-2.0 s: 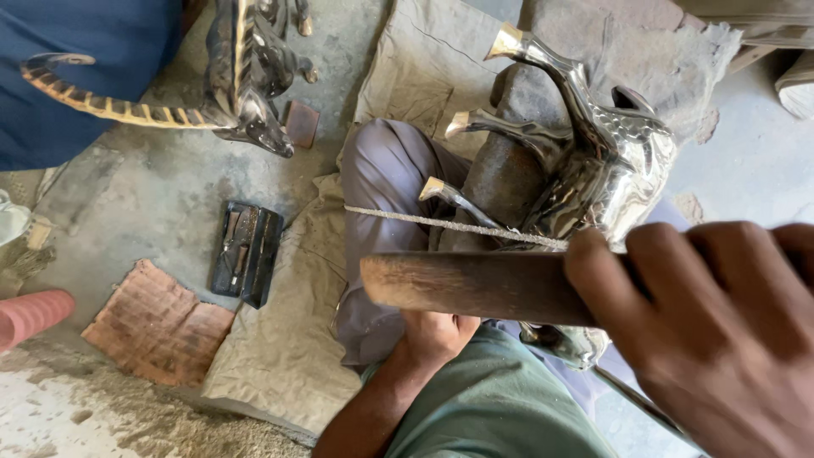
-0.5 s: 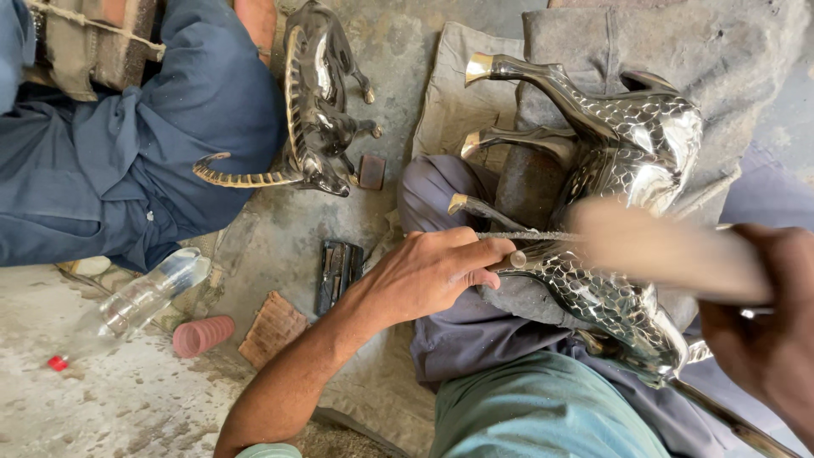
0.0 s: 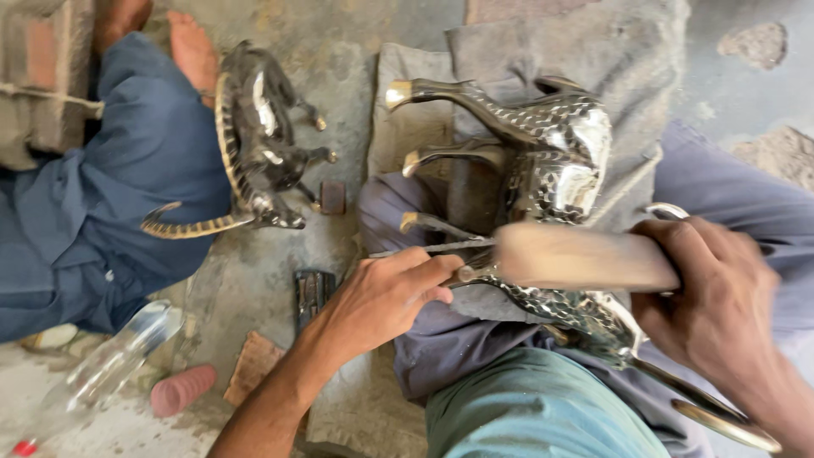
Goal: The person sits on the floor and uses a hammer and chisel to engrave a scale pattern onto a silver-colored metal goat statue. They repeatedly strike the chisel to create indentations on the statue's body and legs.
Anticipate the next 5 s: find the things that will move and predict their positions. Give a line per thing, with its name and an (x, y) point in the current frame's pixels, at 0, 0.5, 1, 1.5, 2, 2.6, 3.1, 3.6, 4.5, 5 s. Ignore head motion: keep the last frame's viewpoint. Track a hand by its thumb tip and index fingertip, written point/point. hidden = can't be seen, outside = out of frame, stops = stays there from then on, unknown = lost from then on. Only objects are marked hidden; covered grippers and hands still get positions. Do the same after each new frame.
wooden mallet stick: (598, 261) (752, 250) (737, 257) (693, 175) (639, 158) (654, 168) (645, 177) (644, 139) (680, 186) (707, 114)
small chisel: (468, 274) (406, 265) (514, 245) (530, 246) (526, 240) (532, 248) (538, 252) (535, 251) (540, 245) (549, 241)
scale-engraved metal goat statue: (553, 204) (553, 204) (570, 202) (592, 186) stops
left hand: (445, 294)/(459, 263) (437, 275)/(422, 254) (542, 257)/(521, 224) (564, 253)/(535, 236) (564, 250)/(538, 250) (564, 251)/(536, 239) (568, 255)/(543, 244) (570, 261)/(546, 248) (576, 256)/(550, 246) (578, 256)/(554, 253)
right hand: (640, 282)/(645, 233) (712, 302)/(751, 285) (699, 303)/(729, 289) (773, 223)/(779, 155) (757, 148)/(720, 79) (753, 146)/(713, 82) (763, 157)/(706, 94) (748, 151)/(749, 63) outside/(759, 128) (796, 175)/(753, 104)

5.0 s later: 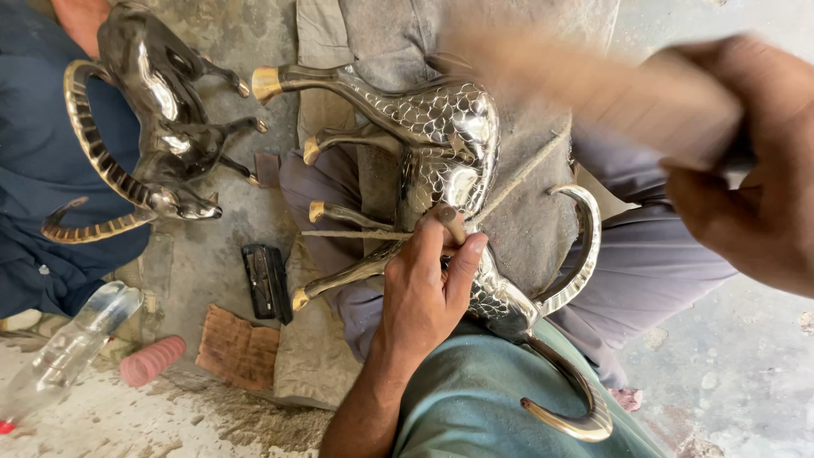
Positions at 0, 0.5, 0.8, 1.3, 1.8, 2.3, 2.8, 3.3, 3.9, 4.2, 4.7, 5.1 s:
wooden mallet stick: (604, 89) (607, 55) (568, 173) (566, 180) (566, 164) (567, 201) (551, 156) (542, 96) (530, 161) (538, 149) (544, 179) (540, 196)
small chisel: (454, 225) (456, 221) (461, 234) (460, 227) (462, 223) (468, 243) (439, 238) (444, 230) (445, 230) (447, 231) (449, 244) (448, 246)
right hand: (685, 156)/(644, 80) (665, 145)/(631, 63) (673, 169)/(632, 99) (691, 180)/(641, 102) (699, 187)/(650, 124) (686, 192)/(644, 122) (662, 141)/(611, 101) (633, 134)/(584, 78) (643, 133)/(589, 73) (662, 145)/(596, 101) (656, 158)/(607, 114) (635, 168)/(601, 125)

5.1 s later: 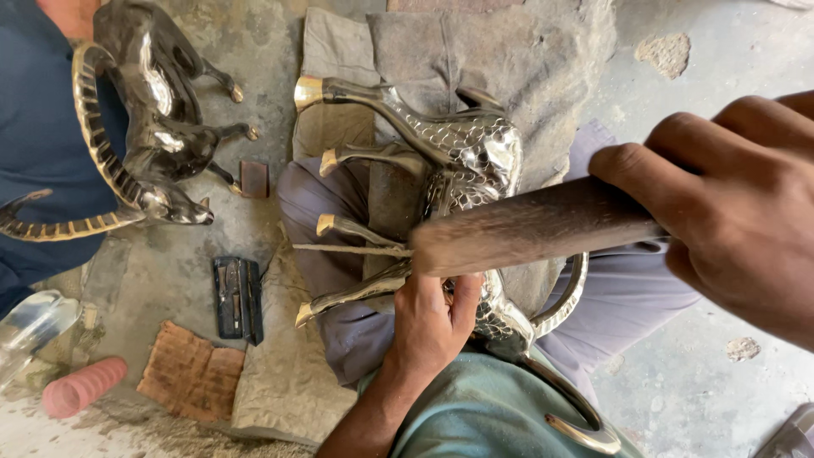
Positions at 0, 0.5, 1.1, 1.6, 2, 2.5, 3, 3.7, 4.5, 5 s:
wooden mallet stick: (547, 224) (558, 213) (538, 138) (529, 218) (533, 215) (529, 206) (534, 227) (529, 233) (644, 341) (620, 272)
small chisel: (455, 266) (455, 269) (438, 266) (446, 274) (446, 272) (448, 267) (444, 271) (440, 276) (356, 231) (333, 185)
left hand: (480, 269)/(459, 270) (479, 274)/(463, 268) (470, 269)/(453, 268) (471, 272)/(456, 262) (472, 273)/(458, 260) (475, 276)/(460, 263) (472, 280)/(459, 266) (460, 273)/(440, 271) (397, 230)/(377, 226) (358, 189)/(341, 179)
right hand: (633, 205)/(606, 164) (654, 200)/(613, 156) (634, 190)/(582, 116) (638, 200)/(579, 141) (623, 211)/(586, 158) (638, 215)/(598, 156) (650, 214)/(608, 166) (644, 218)/(593, 182) (560, 378)/(570, 355) (556, 350)/(562, 313)

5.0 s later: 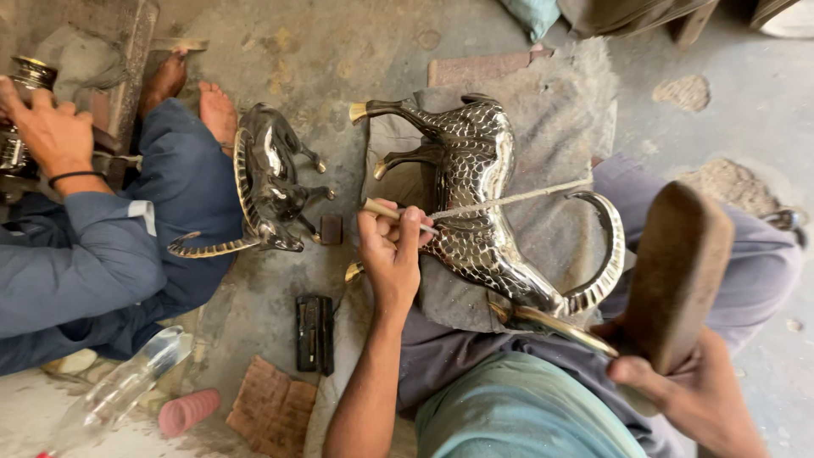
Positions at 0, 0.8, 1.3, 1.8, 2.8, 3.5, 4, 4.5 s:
wooden mallet stick: (672, 282) (679, 246) (655, 234) (633, 257) (658, 264) (657, 292) (715, 287) (669, 239)
small chisel: (392, 214) (506, 220) (532, 228) (529, 231) (523, 239) (527, 242) (533, 236) (482, 217)
scale-engraved metal goat statue: (471, 204) (478, 175) (471, 183) stops
left hand: (411, 215)/(398, 210) (512, 247)/(511, 206) (521, 254)/(529, 216) (515, 260)/(523, 221) (510, 264)/(520, 232) (511, 265)/(528, 233) (515, 261)/(539, 228) (494, 238)/(483, 213)
right hand: (616, 367)/(620, 333) (629, 313)/(653, 285) (650, 276)/(678, 241) (658, 298)/(677, 252) (669, 322)/(674, 282) (657, 330)/(674, 293) (647, 336)/(673, 296) (621, 299)/(648, 256)

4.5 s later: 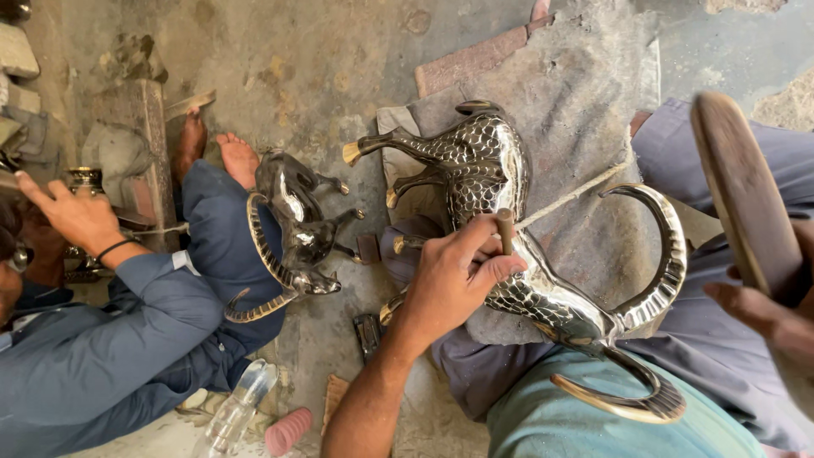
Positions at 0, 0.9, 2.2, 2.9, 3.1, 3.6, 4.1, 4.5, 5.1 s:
wooden mallet stick: (750, 204) (528, 143) (549, 178) (607, 208) (636, 203) (685, 142) (557, 196) (562, 198) (556, 183)
small chisel: (506, 234) (494, 240) (501, 250) (519, 249) (532, 242) (493, 244) (492, 258) stops
left hand: (524, 257)/(507, 229) (518, 260)/(497, 251) (521, 273)/(501, 259) (529, 274)/(515, 248) (540, 269)/(533, 232) (515, 262)/(501, 249) (514, 266)/(499, 260) (513, 269)/(499, 259) (512, 274)/(503, 266)
right hand: (696, 285)/(724, 228) (623, 168)/(608, 135) (656, 211)/(640, 166) (714, 241)/(684, 181) (719, 236)/(707, 177) (744, 218)/(733, 143) (678, 176)/(608, 104) (675, 174)/(607, 122) (687, 178)/(611, 123)

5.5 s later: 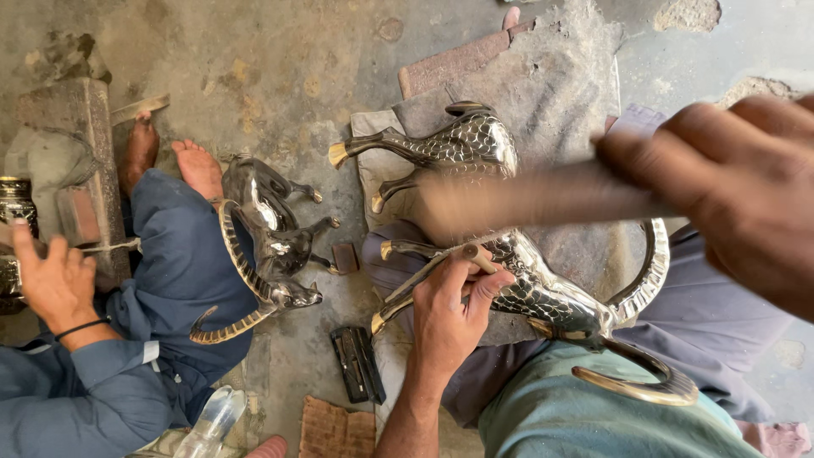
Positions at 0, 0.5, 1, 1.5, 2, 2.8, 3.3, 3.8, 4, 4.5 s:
wooden mallet stick: (553, 197) (579, 209) (624, 175) (779, 213) (657, 148) (485, 183) (506, 222) (546, 209) (556, 199) (529, 205)
small chisel: (483, 261) (491, 265) (502, 253) (524, 230) (457, 270) (478, 270) (496, 274) stops
scale-engraved metal goat statue: (481, 168) (481, 168) (481, 168) (456, 222) (429, 218) stops
left hand: (508, 273)/(495, 266) (513, 275)/(493, 262) (522, 275)/(505, 255) (538, 261)/(524, 224) (488, 274)/(467, 259) (508, 269)/(497, 269) (512, 273)/(504, 275) (512, 273)/(505, 267) stops
right hand: (662, 186)/(606, 122) (700, 196)/(637, 148) (735, 189)/(679, 137) (739, 174)/(692, 119) (737, 152)/(680, 103) (603, 138)/(533, 134) (601, 161)/(514, 138) (633, 152)/(555, 129) (654, 157)/(573, 131) (661, 166)/(578, 137)

